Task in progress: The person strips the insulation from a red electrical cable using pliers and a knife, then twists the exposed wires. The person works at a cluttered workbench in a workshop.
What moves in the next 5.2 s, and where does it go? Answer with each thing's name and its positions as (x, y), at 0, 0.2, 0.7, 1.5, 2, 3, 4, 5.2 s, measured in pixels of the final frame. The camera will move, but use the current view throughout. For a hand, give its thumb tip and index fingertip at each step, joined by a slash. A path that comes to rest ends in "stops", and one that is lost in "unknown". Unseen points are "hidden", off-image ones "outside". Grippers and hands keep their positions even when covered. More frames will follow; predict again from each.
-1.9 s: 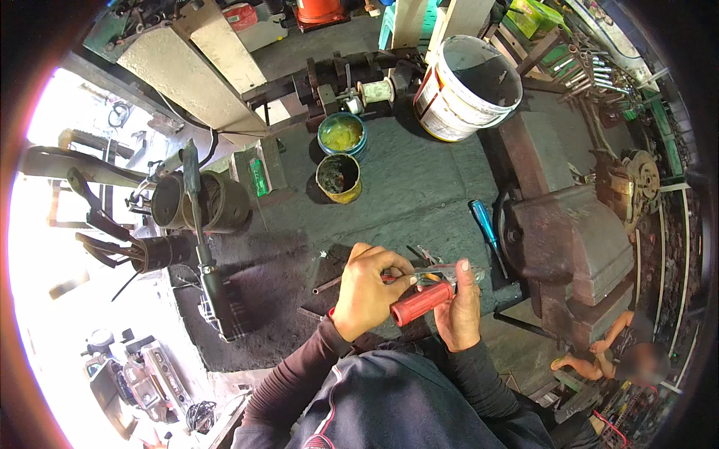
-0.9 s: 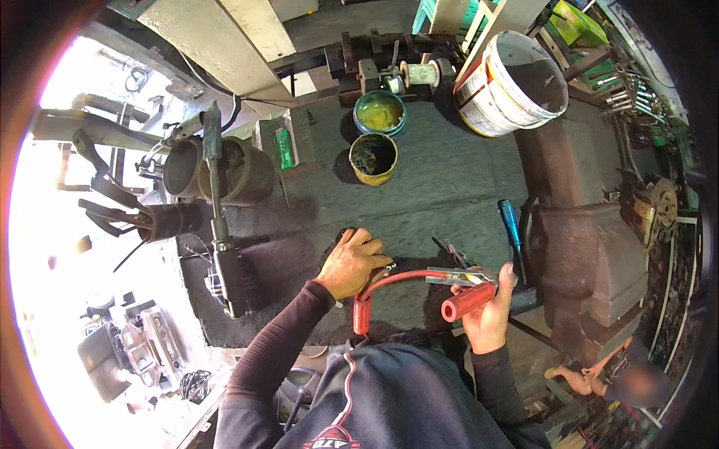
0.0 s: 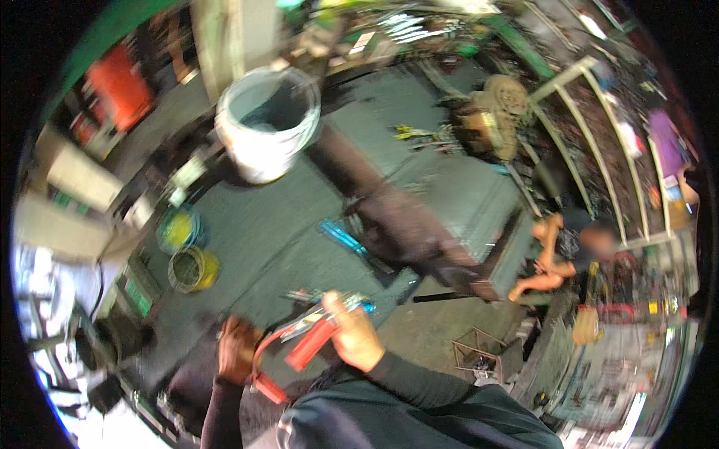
metal jumper clamp with red handle: (315, 333) (304, 330) (298, 330) (294, 332) (297, 333) (307, 335) (292, 333) (284, 334)
red cable with red sleeve: (262, 350) (262, 347) (275, 333) hidden hidden hidden hidden hidden
left hand: (263, 341)/(258, 337) (253, 342)/(248, 335) (267, 339)/(258, 338) (275, 348)/(270, 331) (273, 347)/(272, 333) (291, 343)/(286, 332) (291, 337)/(279, 326) (267, 356)/(274, 330)
right hand: (330, 297)/(320, 307) (319, 291)/(310, 309) (311, 292)/(304, 311) (304, 295)/(295, 312) (306, 296)/(300, 316) (321, 302)/(308, 295) (299, 295)/(290, 304) (294, 299)/(284, 303)

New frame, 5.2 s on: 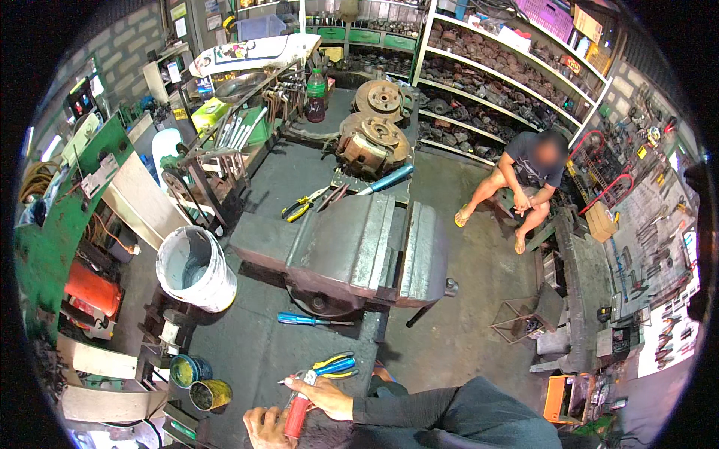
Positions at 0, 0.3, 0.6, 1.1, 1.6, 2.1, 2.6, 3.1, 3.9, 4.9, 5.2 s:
metal jumper clamp with red handle: (298, 409) (299, 405) (299, 404) (301, 405) (315, 402) (312, 401) (310, 406) (311, 404) (316, 404) (318, 399) (316, 398)
red cable with red sleeve: hidden hidden hidden hidden outside outside outside (287, 420) stops
left hand: (294, 431)/(286, 409) (296, 429)/(286, 406) (295, 426)/(288, 404) (293, 427)/(288, 404) (307, 422)/(300, 407) (308, 423)/(294, 407) (301, 423)/(293, 405) (292, 421)/(273, 411) (291, 432)/(287, 429) (293, 428)/(289, 428) (290, 427)/(283, 423)
right hand: (288, 380)/(289, 386) (287, 377)/(287, 381) (287, 374)/(292, 386) (289, 375)/(294, 384) (304, 370)/(297, 373) (302, 366)/(297, 376) (299, 375)/(294, 374) (300, 373)/(297, 380) (305, 372)/(304, 381) (308, 365)/(306, 381) (307, 365)/(306, 380)

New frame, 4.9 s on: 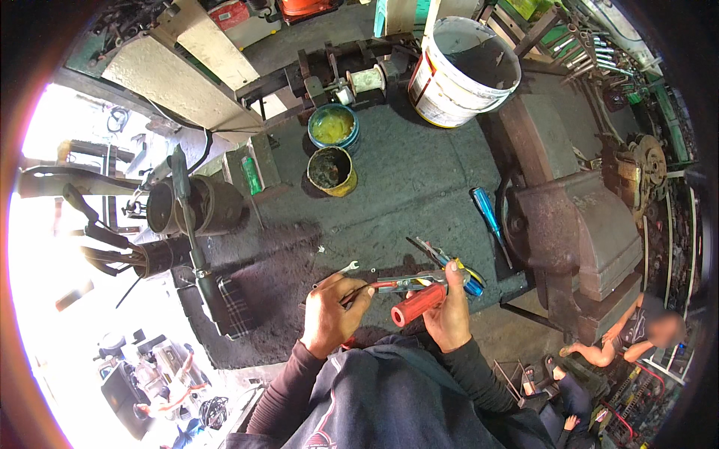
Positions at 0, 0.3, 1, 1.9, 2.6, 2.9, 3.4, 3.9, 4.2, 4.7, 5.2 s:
metal jumper clamp with red handle: (424, 293) (425, 291) (430, 292) (416, 293) (389, 281) (391, 281) (393, 274) (392, 272) (391, 274) (395, 274) (398, 273)
red cable with red sleeve: (376, 286) (375, 283) (355, 291) (348, 334) hidden hidden hidden hidden hidden hidden hidden
left hand: (371, 292)/(365, 286) (371, 289)/(367, 277) (368, 274)/(371, 264) (392, 292)/(401, 278) (371, 287)/(382, 272) (365, 292)/(387, 265) (364, 295)/(381, 266) (364, 293)/(377, 265) (363, 294)/(375, 266) (364, 291)/(379, 265) (360, 289)/(377, 263)
right hand: (459, 262)/(431, 266) (460, 262)/(433, 266) (470, 263)/(439, 269) (447, 264)/(430, 252) (417, 252)/(408, 245) (420, 250)/(404, 246) (419, 249)/(400, 240) (421, 247)/(402, 240) (423, 249)/(403, 241) stops

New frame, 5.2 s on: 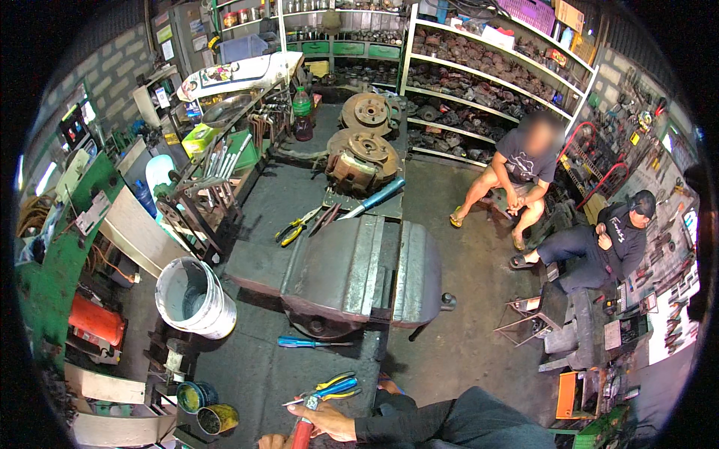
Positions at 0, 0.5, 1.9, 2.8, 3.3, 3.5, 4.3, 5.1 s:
metal jumper clamp with red handle: (303, 427) (303, 427) (299, 436) (302, 431) (301, 430) (302, 431) (338, 404) (321, 400)
left hand: outside/(291, 432) outside/(294, 433) outside/(292, 440) outside/(288, 436) outside/(289, 435) (306, 445)/(295, 438) (279, 442)/(274, 433) outside
right hand: (290, 405)/(291, 408) (289, 404)/(291, 406) (286, 407)/(287, 414) (288, 406)/(293, 414) (287, 406)/(291, 410) (287, 407)/(292, 408) (326, 368)/(326, 386) (307, 369)/(309, 380)

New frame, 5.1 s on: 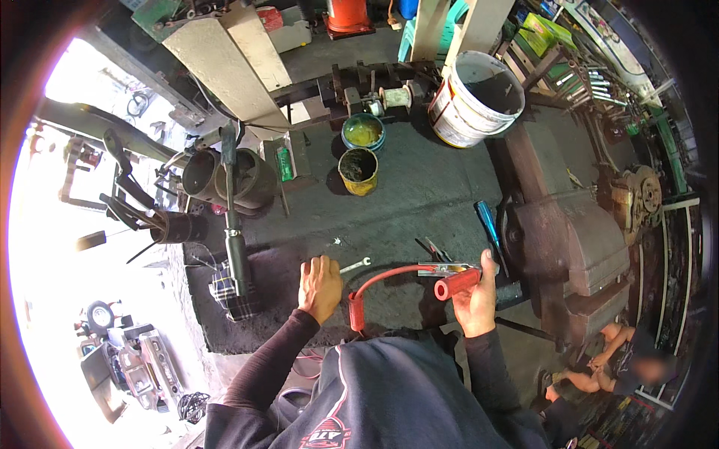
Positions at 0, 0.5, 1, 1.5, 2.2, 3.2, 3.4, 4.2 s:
metal jumper clamp with red handle: (456, 277) (457, 287) (460, 275) (455, 272) (448, 265) (436, 274) (434, 275) (429, 270)
red cable with red sleeve: (380, 277) (379, 280) (385, 274) hidden hidden (388, 274) (389, 271) (339, 295)
left hand: (336, 278)/(333, 272) (327, 289)/(326, 278) (341, 276)/(334, 267) (377, 242)/(367, 235) (395, 271)/(394, 258) (397, 272)/(397, 260) (397, 274)/(395, 261) (395, 287)/(410, 265)
right hand: (491, 252)/(471, 256) (495, 259)/(469, 266) (473, 261)/(471, 252) (479, 226)/(453, 236) (462, 232)/(437, 234) (472, 239)/(442, 249) (468, 241)/(446, 249) (459, 236)/(440, 244)

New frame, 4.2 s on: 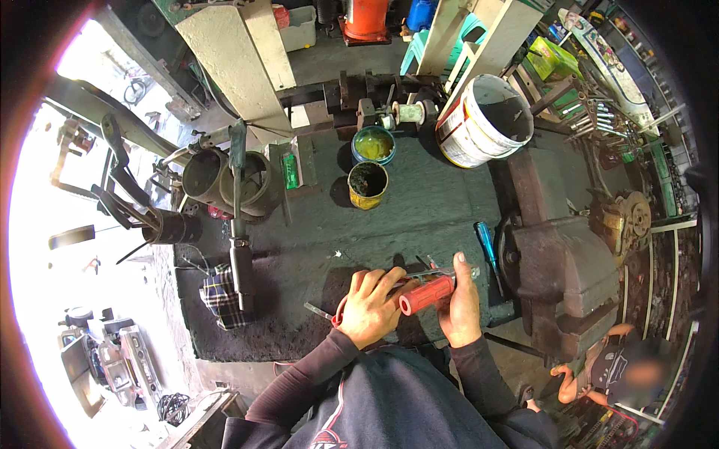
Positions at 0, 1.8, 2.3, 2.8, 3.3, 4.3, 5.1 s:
metal jumper clamp with red handle: (431, 287) (369, 244) (367, 240) (367, 240) (365, 241) (360, 241) (354, 236)
red cable with red sleeve: (340, 309) (341, 338) (339, 335) (328, 323) stops
blue-handled needle-nose pliers: (440, 279) (440, 279) (440, 275) (412, 283) (386, 287) (386, 289) (384, 283)
left hand: (396, 303)/(414, 282) (365, 282)/(364, 262) (361, 278)/(359, 259) (354, 285)/(358, 259) (354, 285)/(355, 259) (353, 283)/(350, 261) (352, 277)/(345, 256)
right hand: (462, 256)/(442, 262) (382, 231)/(384, 252) (457, 297)/(465, 285) (431, 310)/(439, 301) (407, 309)/(413, 296) (405, 306)/(408, 299) (415, 294)/(412, 285)

